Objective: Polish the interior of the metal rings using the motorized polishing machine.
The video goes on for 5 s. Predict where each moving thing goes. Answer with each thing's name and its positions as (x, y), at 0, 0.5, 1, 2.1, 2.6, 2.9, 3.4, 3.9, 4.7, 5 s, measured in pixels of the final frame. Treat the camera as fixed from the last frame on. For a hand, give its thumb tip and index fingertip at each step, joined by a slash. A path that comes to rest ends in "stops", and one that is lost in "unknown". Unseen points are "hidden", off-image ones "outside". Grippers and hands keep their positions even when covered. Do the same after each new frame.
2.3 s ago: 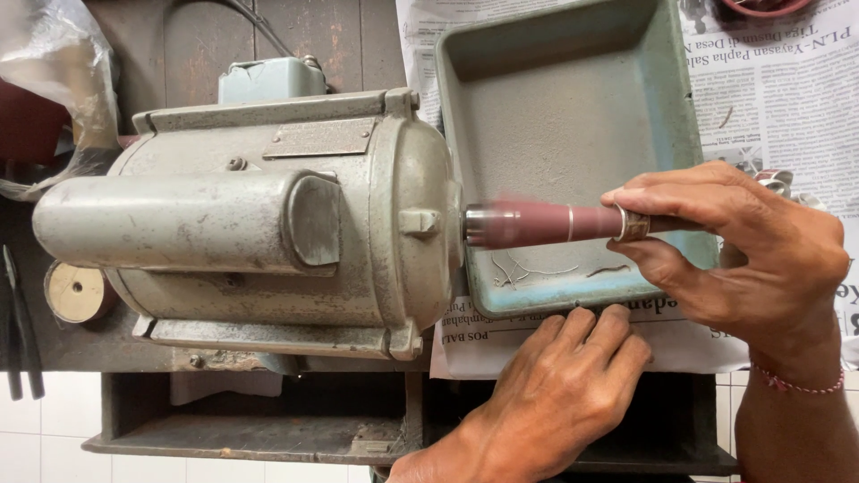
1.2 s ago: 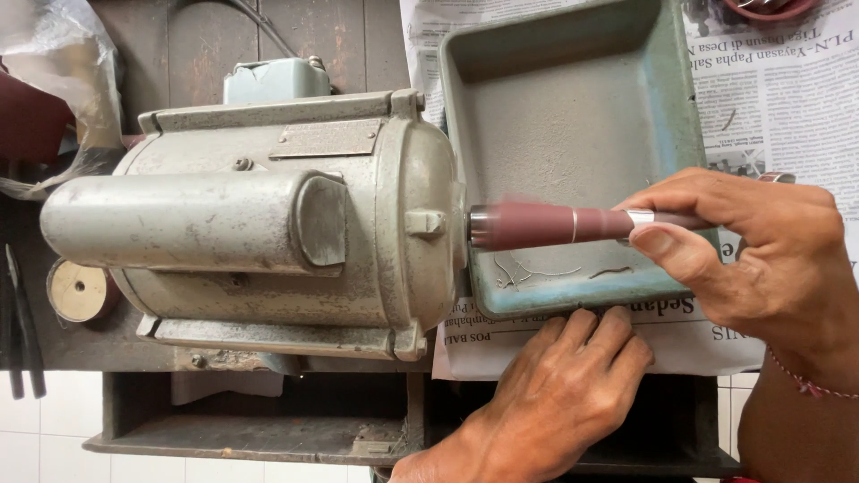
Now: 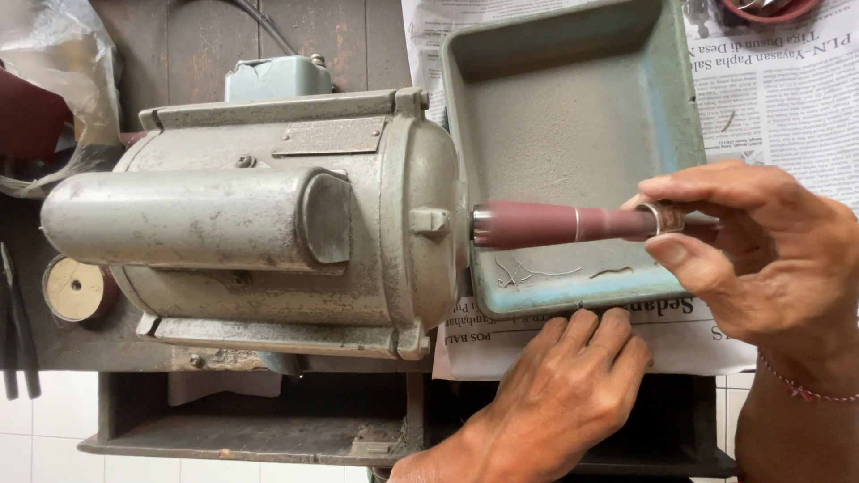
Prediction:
wide silver metal ring: (663, 220) (667, 218) (758, 232) (755, 238) (743, 236) (695, 229) (646, 230) (644, 233) (643, 230) (637, 229)
left hand: (628, 342)/(620, 369) (617, 349)/(617, 368) (626, 341)/(621, 361) (648, 344)/(622, 362) (647, 341)/(622, 362) (628, 338)/(619, 363) (612, 343)/(617, 364) (623, 345)/(620, 364) (628, 340)/(619, 364) (631, 340)/(618, 363)
right hand: (653, 243)/(666, 188) (656, 242)/(677, 198) (752, 256)/(795, 204) (731, 238)/(777, 207) (722, 244)/(769, 208) (677, 238)/(721, 200) (631, 219)/(661, 214) (637, 220)/(665, 226) (620, 228)/(654, 210) (620, 243)/(639, 201)

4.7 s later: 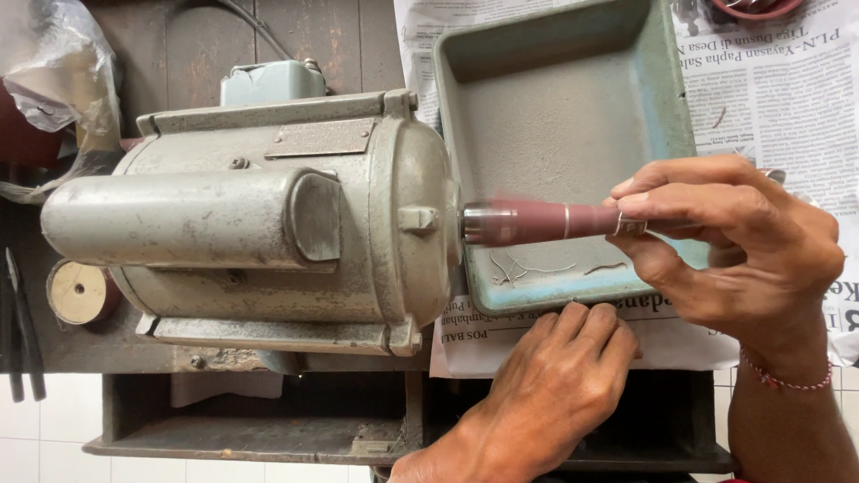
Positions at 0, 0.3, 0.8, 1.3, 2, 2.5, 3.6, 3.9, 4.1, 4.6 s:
wide silver metal ring: (629, 224) (624, 224) (645, 217) (759, 233) (762, 218) (697, 231) (627, 224) (629, 231) (627, 230) (627, 223)
left hand: (619, 334)/(611, 359) (622, 334)/(610, 358) (619, 334)/(611, 359) (616, 334)/(612, 358) (635, 341)/(614, 357) (632, 338)/(616, 360) (623, 344)/(618, 363) (620, 340)/(619, 362) (615, 344)/(616, 363) (616, 350)/(618, 367)
right hand: (607, 223)/(640, 204) (608, 237)/(626, 195) (632, 226)/(645, 195) (725, 244)/(790, 214) (775, 232)/(795, 201) (686, 258)/(703, 216) (615, 235)/(635, 200) (624, 225)/(648, 221) (611, 234)/(641, 213) (622, 229)/(627, 209)

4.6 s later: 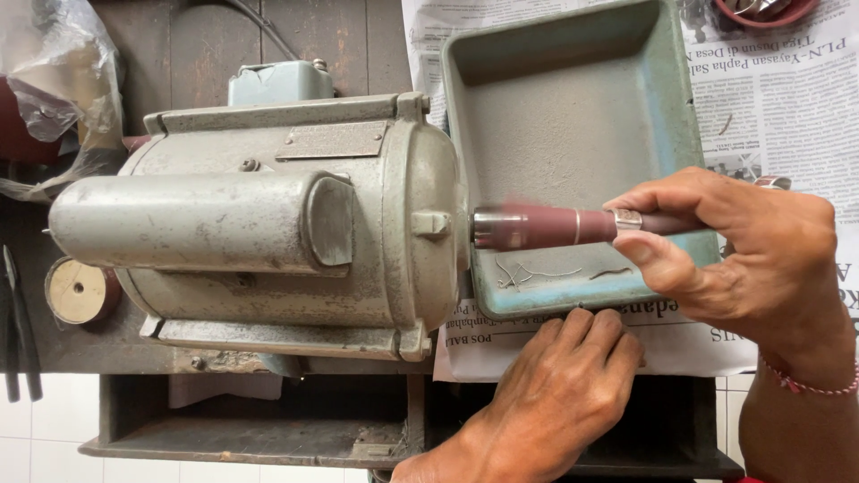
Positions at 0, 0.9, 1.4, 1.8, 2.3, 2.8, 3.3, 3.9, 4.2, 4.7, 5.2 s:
wide silver metal ring: (627, 223) (634, 228) (628, 225) (628, 224) (635, 231) (625, 225) (642, 222) (700, 220) (692, 229) (687, 235) (689, 235)
right hand: (622, 229)/(626, 209) (613, 230)/(632, 204) (603, 247)/(617, 200) (613, 239)/(610, 212) (614, 244)/(636, 208) (603, 237)/(619, 193) (630, 233)/(636, 198) (701, 244)/(717, 194) (675, 258)/(705, 204) (680, 259)/(704, 216) (702, 252)/(704, 218)

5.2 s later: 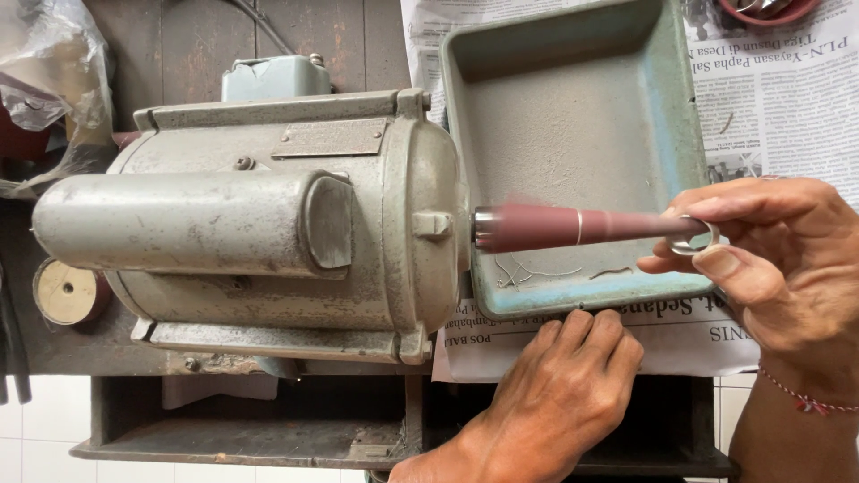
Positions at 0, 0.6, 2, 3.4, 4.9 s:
right hand: (706, 252)/(709, 218) (688, 243)/(698, 209) (660, 249)/(708, 240) (683, 232)/(704, 212) (658, 226)/(696, 233)

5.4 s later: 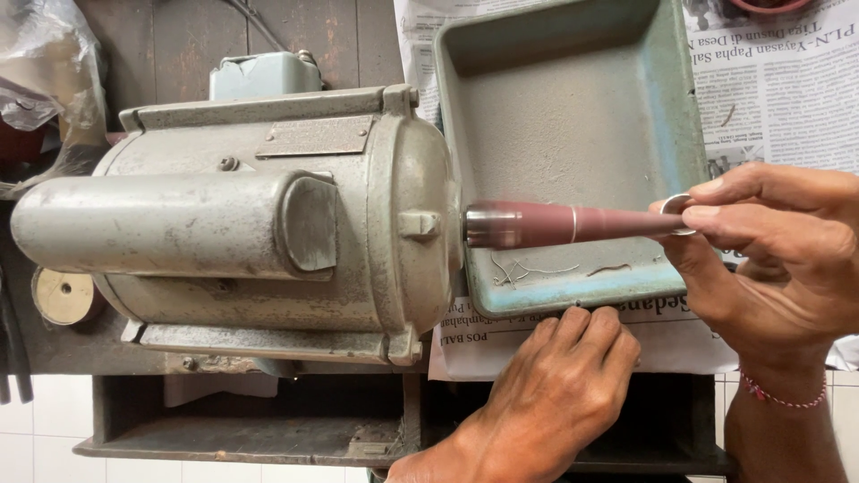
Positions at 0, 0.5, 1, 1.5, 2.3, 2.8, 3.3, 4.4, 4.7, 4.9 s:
wide silver metal ring: (680, 215) (681, 217) (690, 226) (688, 219) (691, 221) (692, 220) (685, 217) (719, 219) (727, 215) (726, 221)
right hand: (663, 213)/(685, 223) (678, 226)/(703, 230) (661, 228)/(702, 245) (666, 229)/(699, 241) (663, 216)/(685, 223) (676, 215)/(706, 236) (669, 207)/(692, 228) (698, 220)/(752, 204) (706, 226)/(766, 204) (697, 230)/(763, 201)

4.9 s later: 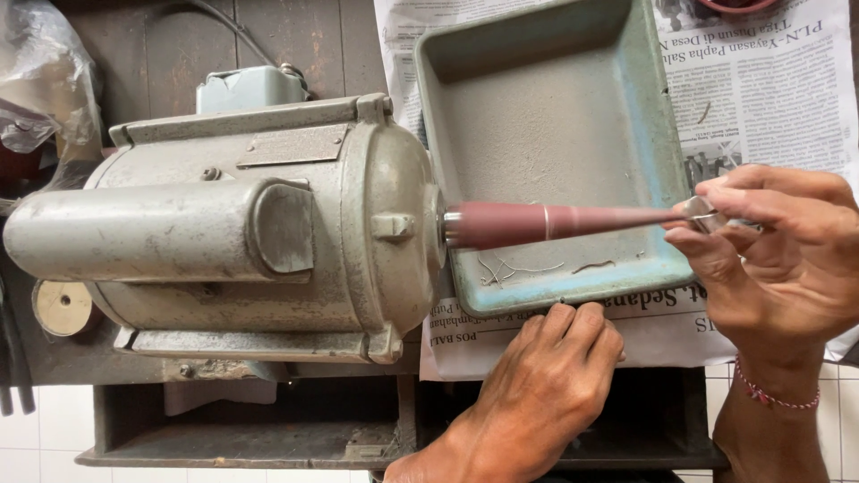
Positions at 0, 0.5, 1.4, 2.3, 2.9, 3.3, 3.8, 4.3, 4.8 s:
wide silver metal ring: (703, 215) (707, 222) (691, 212) (651, 220) (659, 220) (655, 222) (659, 217) (661, 218) (653, 212)
left hand: (608, 339)/(599, 355) (587, 345)/(598, 357) (607, 343)/(599, 357) (631, 298)/(622, 237) (655, 247)/(657, 223) (644, 246)/(657, 231) (634, 274)/(638, 223) (634, 288)/(652, 235) (617, 290)/(638, 231)
right hand: (677, 225)/(738, 195) (663, 245)/(741, 228) (704, 223)/(722, 176) (671, 223)/(677, 196) (685, 216)/(661, 196) (646, 244)/(655, 194) (661, 228)/(675, 185) (679, 233)/(681, 204) (668, 221)/(685, 197)

